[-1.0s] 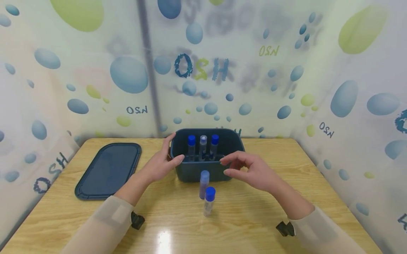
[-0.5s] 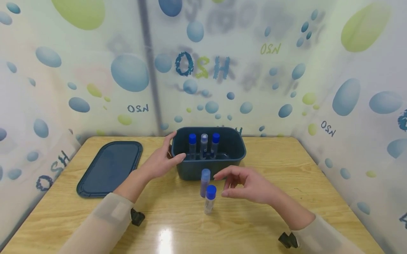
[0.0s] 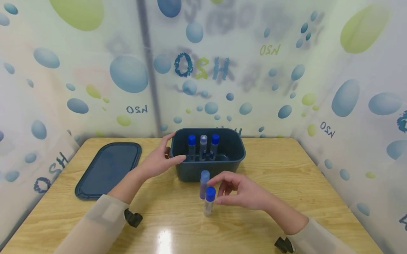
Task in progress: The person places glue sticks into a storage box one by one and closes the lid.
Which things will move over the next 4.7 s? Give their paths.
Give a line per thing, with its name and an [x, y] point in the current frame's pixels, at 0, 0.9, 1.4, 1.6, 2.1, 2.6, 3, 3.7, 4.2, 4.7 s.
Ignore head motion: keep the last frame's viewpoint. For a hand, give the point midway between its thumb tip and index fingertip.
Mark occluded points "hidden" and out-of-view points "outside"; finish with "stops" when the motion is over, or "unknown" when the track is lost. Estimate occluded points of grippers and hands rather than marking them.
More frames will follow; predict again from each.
clear glue stick with dark blue cap: [209, 201] [209, 202] [209, 202] [210, 203] [217, 192] [233, 162] [234, 145] [216, 143] [201, 148] [192, 151]
right hand: [209, 193] [206, 194] [205, 195] [206, 195] [215, 183] [233, 151] [234, 134] [213, 133] [196, 140] [186, 143]

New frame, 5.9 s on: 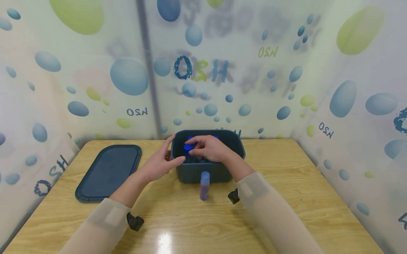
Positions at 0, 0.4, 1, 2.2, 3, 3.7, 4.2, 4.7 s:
right hand: [184, 149] [184, 149] [184, 147] [189, 138] [212, 165] [209, 178] [202, 178] [202, 183]

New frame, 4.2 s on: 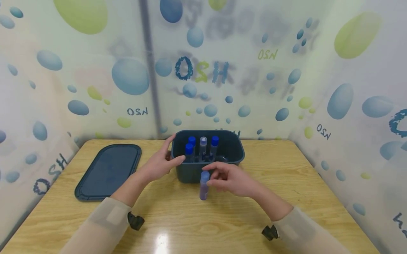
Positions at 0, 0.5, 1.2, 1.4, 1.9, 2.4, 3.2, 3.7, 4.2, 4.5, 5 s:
purple glue stick with light blue cap: [204, 186] [205, 188] [211, 186] [213, 181] [218, 153] [214, 142] [206, 148] [204, 150] [205, 153] stops
right hand: [203, 178] [203, 182] [210, 179] [213, 174] [219, 143] [214, 131] [203, 139] [200, 142] [201, 147] stops

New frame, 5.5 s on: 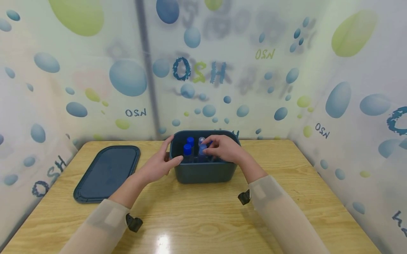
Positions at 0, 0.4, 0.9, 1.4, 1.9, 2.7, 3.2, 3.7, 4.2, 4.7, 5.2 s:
right hand: [199, 149] [199, 148] [198, 148] [197, 148] [197, 148] [197, 147] [198, 141] [214, 140] [234, 142] [234, 146] [233, 147]

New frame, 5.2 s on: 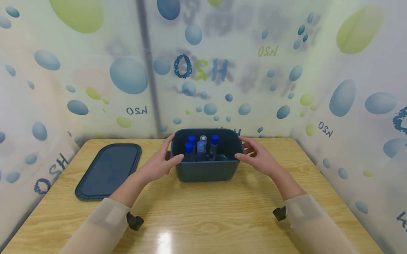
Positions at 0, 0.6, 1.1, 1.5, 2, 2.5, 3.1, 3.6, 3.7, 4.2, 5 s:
left hand: [175, 144] [174, 144] [147, 148] [104, 160] [79, 179] [78, 185] [75, 185] [77, 187] [78, 187] [76, 186] [79, 174]

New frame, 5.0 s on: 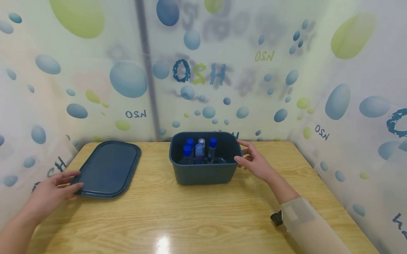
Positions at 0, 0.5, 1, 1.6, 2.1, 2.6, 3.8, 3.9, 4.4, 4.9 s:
dark blue storage box lid: [108, 169] [109, 165] [111, 160] [122, 148] [135, 139] [148, 131] [175, 118] [177, 120] [192, 123] [203, 127]
left hand: [78, 177] [81, 170] [84, 163] [92, 153] [105, 143] [120, 133] [149, 119] [152, 118] [167, 122] [177, 129]
right hand: [233, 149] [233, 149] [233, 149] [233, 149] [234, 149] [233, 149] [237, 142] [237, 137] [233, 123] [231, 125]

